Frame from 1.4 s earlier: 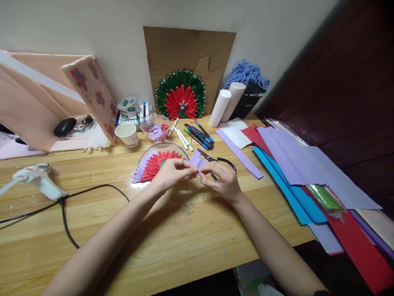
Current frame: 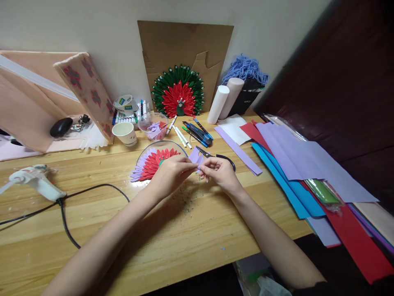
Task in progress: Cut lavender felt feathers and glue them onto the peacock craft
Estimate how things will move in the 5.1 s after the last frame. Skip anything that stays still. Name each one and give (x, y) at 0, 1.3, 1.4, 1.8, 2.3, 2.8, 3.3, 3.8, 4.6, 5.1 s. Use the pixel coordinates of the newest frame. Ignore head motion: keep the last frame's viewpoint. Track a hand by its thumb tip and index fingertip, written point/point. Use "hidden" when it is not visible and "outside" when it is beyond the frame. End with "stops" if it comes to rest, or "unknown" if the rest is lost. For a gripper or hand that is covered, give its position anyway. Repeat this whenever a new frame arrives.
left hand: (196, 170)/(201, 167) (194, 174)/(195, 175) (194, 174)/(196, 175) (196, 175)/(197, 178) (197, 174)/(195, 176) (194, 173)/(195, 179) (194, 171)/(195, 176) (192, 174)/(195, 176) (197, 171)/(201, 168) (197, 168)/(195, 172)

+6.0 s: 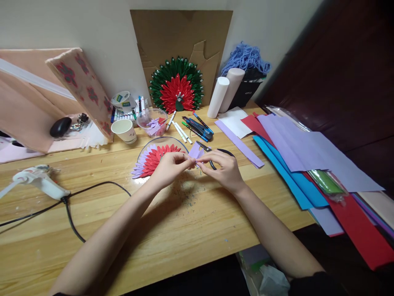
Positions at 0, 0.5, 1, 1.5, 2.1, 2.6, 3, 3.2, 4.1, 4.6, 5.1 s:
left hand: (197, 160)/(196, 168) (195, 165)/(197, 165) (189, 161)/(191, 162) (193, 154)/(193, 159) (195, 153)/(191, 160) (195, 154)/(190, 160) (196, 157)/(196, 157) (195, 159)/(197, 156) (193, 162)/(193, 162) (193, 154)/(190, 159) (194, 155)/(191, 161)
right hand: (201, 163)/(197, 162) (200, 163)/(199, 165) (207, 159)/(206, 160) (203, 160)/(202, 163) (198, 165)/(198, 165) (195, 164)/(196, 164) (196, 162)/(196, 162) (196, 161)/(195, 162) (195, 164)/(194, 165) (196, 165)/(196, 162) (199, 164)/(197, 165)

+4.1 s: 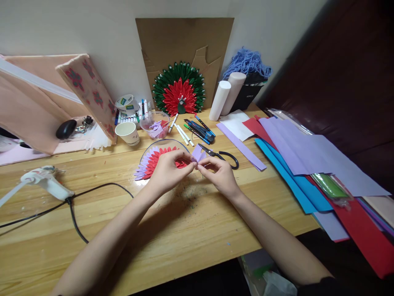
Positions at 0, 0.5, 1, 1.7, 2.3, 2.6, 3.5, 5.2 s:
small lavender felt feather: (196, 164) (195, 164) (196, 164) (194, 163) (195, 164) (195, 165) (191, 167) (22, 222)
white hot glue gun: (49, 182) (49, 182) (49, 182) (49, 182) (49, 182) (49, 182) (49, 182) (19, 201)
left hand: (195, 164)/(196, 164) (196, 157)/(193, 161) (197, 157)/(193, 164) (190, 151)/(188, 159) (194, 162)/(193, 161) (193, 164)/(193, 162) (182, 165)/(185, 165) (11, 224)/(27, 222)
right hand: (197, 167)/(196, 167) (198, 167)/(198, 164) (201, 166)/(200, 167) (202, 167)/(201, 169) (201, 168)/(201, 171) (201, 169)/(201, 172) (201, 170)/(199, 173) (47, 201)/(65, 190)

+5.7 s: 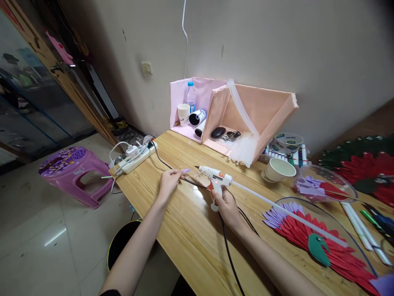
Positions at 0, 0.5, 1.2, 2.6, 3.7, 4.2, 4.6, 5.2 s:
small lavender felt feather: (185, 171) (188, 173) (187, 174) (222, 204) (296, 247) (347, 242) outside (381, 288)
white hot glue gun: (215, 178) (212, 181) (212, 182) (202, 157) stops
small lavender felt rectangle: (385, 285) (385, 285) (385, 285) (385, 285) (385, 285) outside outside outside
left hand: (184, 171)/(185, 176) (187, 172)/(186, 175) (186, 172)/(186, 175) (221, 198)/(215, 203) (294, 242)/(282, 243) (349, 240)/(334, 240) (393, 272)/outside (370, 268)/(379, 271)

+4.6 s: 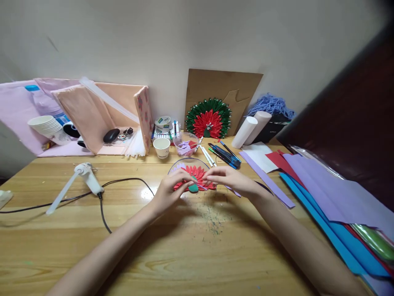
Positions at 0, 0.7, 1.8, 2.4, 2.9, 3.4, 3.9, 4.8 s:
small lavender felt feather: (198, 183) (196, 193) hidden (211, 178) (191, 179) (190, 184) (189, 186) (187, 189)
red and lavender felt peacock craft: (193, 176) (193, 176) (187, 202) (194, 206) (196, 208) stops
left hand: (192, 183)/(197, 184) (189, 187)/(193, 185) (168, 178)/(169, 183) (178, 187)/(179, 187) (187, 191)/(189, 190) (181, 187)/(185, 188) stops
right hand: (207, 177)/(203, 180) (194, 190)/(191, 185) unknown

